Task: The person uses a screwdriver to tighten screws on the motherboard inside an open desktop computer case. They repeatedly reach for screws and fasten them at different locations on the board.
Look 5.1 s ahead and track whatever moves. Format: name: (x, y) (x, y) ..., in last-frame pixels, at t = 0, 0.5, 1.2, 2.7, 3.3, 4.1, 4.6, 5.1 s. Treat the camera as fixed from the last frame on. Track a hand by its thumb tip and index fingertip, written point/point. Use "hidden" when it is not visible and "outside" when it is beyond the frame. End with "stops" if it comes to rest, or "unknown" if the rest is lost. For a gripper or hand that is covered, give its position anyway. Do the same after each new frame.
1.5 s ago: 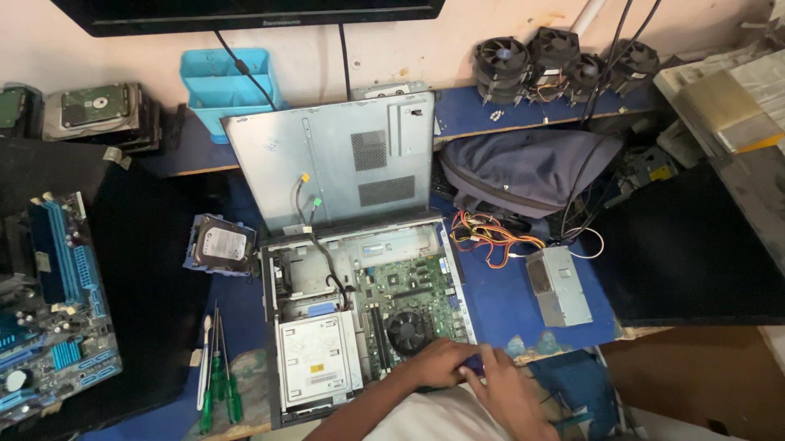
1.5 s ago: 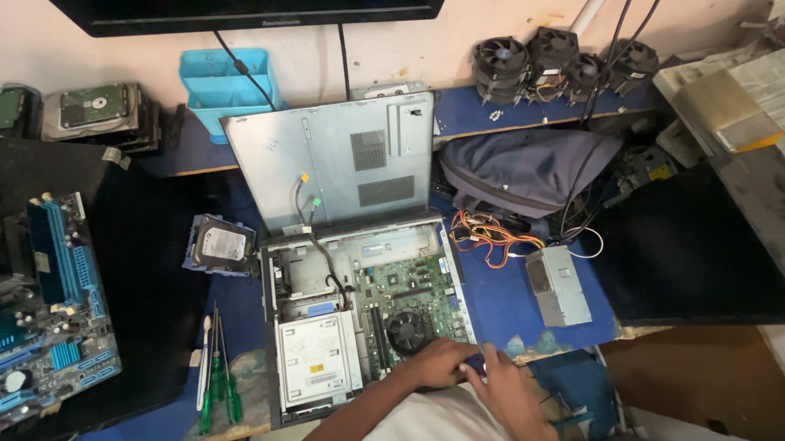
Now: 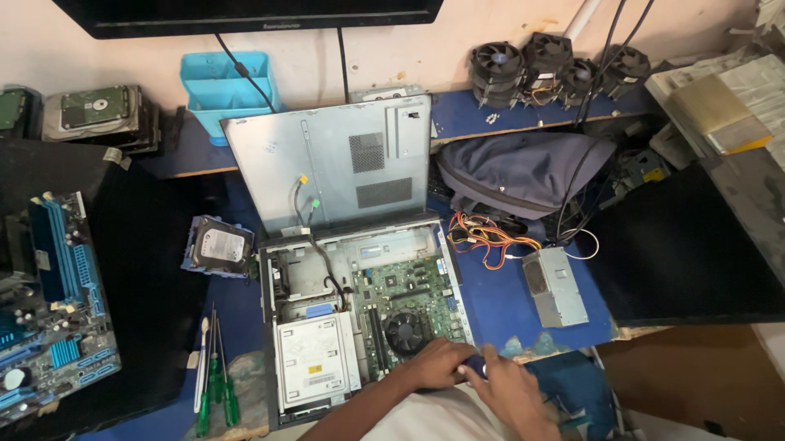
blue and red handled screwdriver: (473, 365) (470, 364) (471, 363) (471, 366) (467, 365) stops
left hand: (467, 376)/(473, 362) (466, 376)/(475, 358) (467, 377)/(476, 358) (468, 378)/(473, 360) (465, 375)/(467, 362) (449, 373)/(456, 363) (458, 373)/(465, 359) (457, 373)/(463, 359)
right hand: (468, 371)/(485, 353) (466, 377)/(475, 350) (467, 377)/(476, 351) (464, 375)/(477, 339) outside outside outside outside

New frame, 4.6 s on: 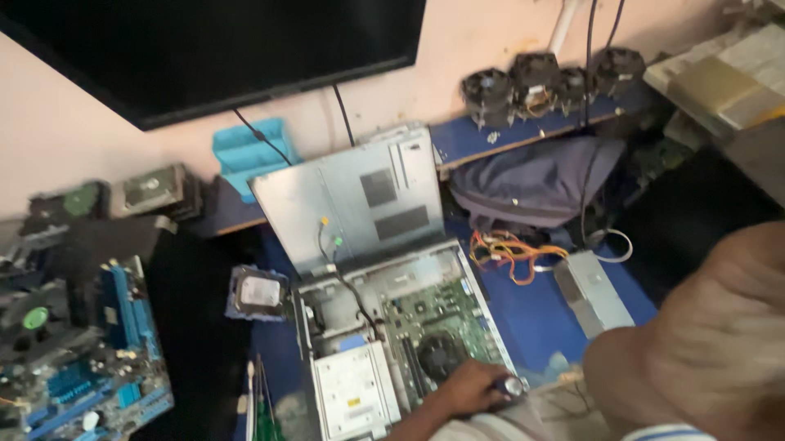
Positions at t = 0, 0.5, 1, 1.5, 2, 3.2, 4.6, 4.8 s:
left hand: (505, 399)/(510, 382) (504, 398)/(508, 383) (506, 402)/(512, 382) (505, 394)/(508, 377) (510, 376)/(511, 377) (507, 384)/(507, 379) (504, 400)/(511, 386) (502, 398)/(511, 384)
right hand: outside (781, 392)/(734, 270) (496, 383)/(502, 355) (499, 391)/(511, 362) (496, 373)/(505, 351) (502, 377)/(506, 360) (520, 399)/(510, 377) (514, 391)/(502, 369)

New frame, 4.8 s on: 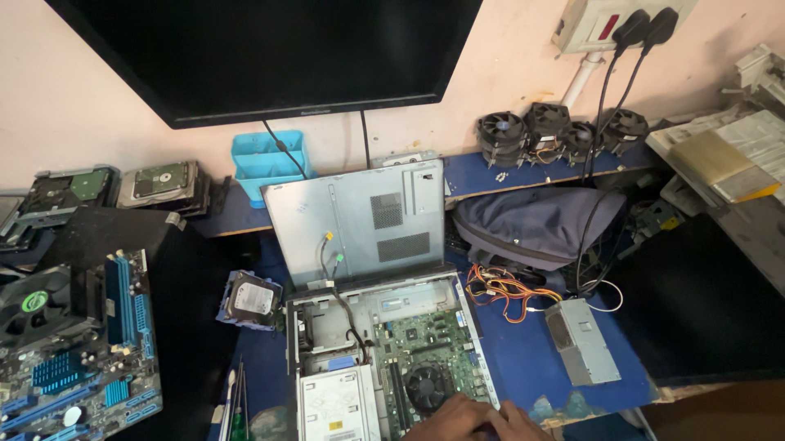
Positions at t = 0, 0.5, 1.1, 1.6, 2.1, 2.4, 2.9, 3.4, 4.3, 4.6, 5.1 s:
blue and red handled screwdriver: (487, 430) (493, 425) (395, 356) (364, 369) (340, 398) (342, 405) (336, 421) (328, 431) outside outside outside
left hand: (483, 437)/(494, 423) (489, 437)/(495, 418) (415, 369)/(415, 350) (382, 372)/(379, 357) (351, 395)/(352, 391) (354, 403)/(355, 398) (349, 417)/(351, 412) (342, 426)/(342, 420) outside/(336, 438) outside outside
right hand: (492, 431)/(482, 406) (495, 430)/(504, 394) (538, 386)/(527, 373) (509, 367)/(507, 355) (511, 419)/(504, 411) (511, 429)/(505, 417) outside/(508, 437) outside outside outside outside

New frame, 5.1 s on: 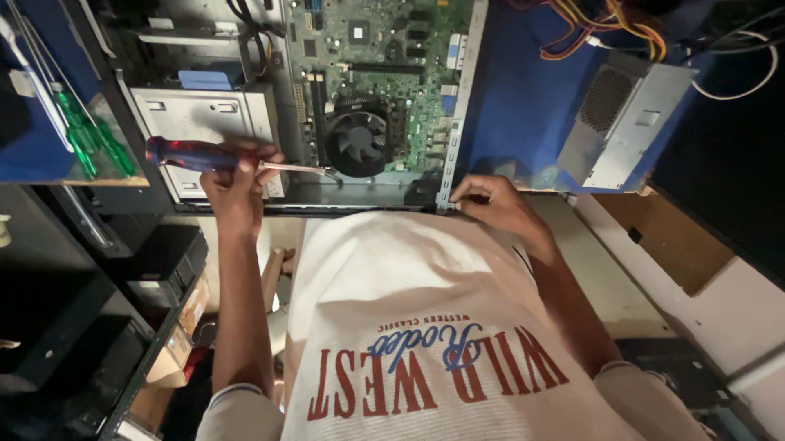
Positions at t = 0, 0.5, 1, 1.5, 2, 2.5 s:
blue and red handled screwdriver: (228, 159) (232, 165) (372, 167) (425, 155) (429, 161) (437, 169)
left hand: (250, 157)/(249, 148) (253, 165)/(254, 152) (386, 193)/(375, 171) (353, 160)/(344, 146) (332, 153)/(326, 140) (370, 178)/(364, 152)
right hand: (459, 207)/(454, 200) (464, 215)/(460, 207) (453, 206)/(464, 156) (415, 166)/(431, 132) (420, 172)/(436, 142) (431, 178)/(452, 143)

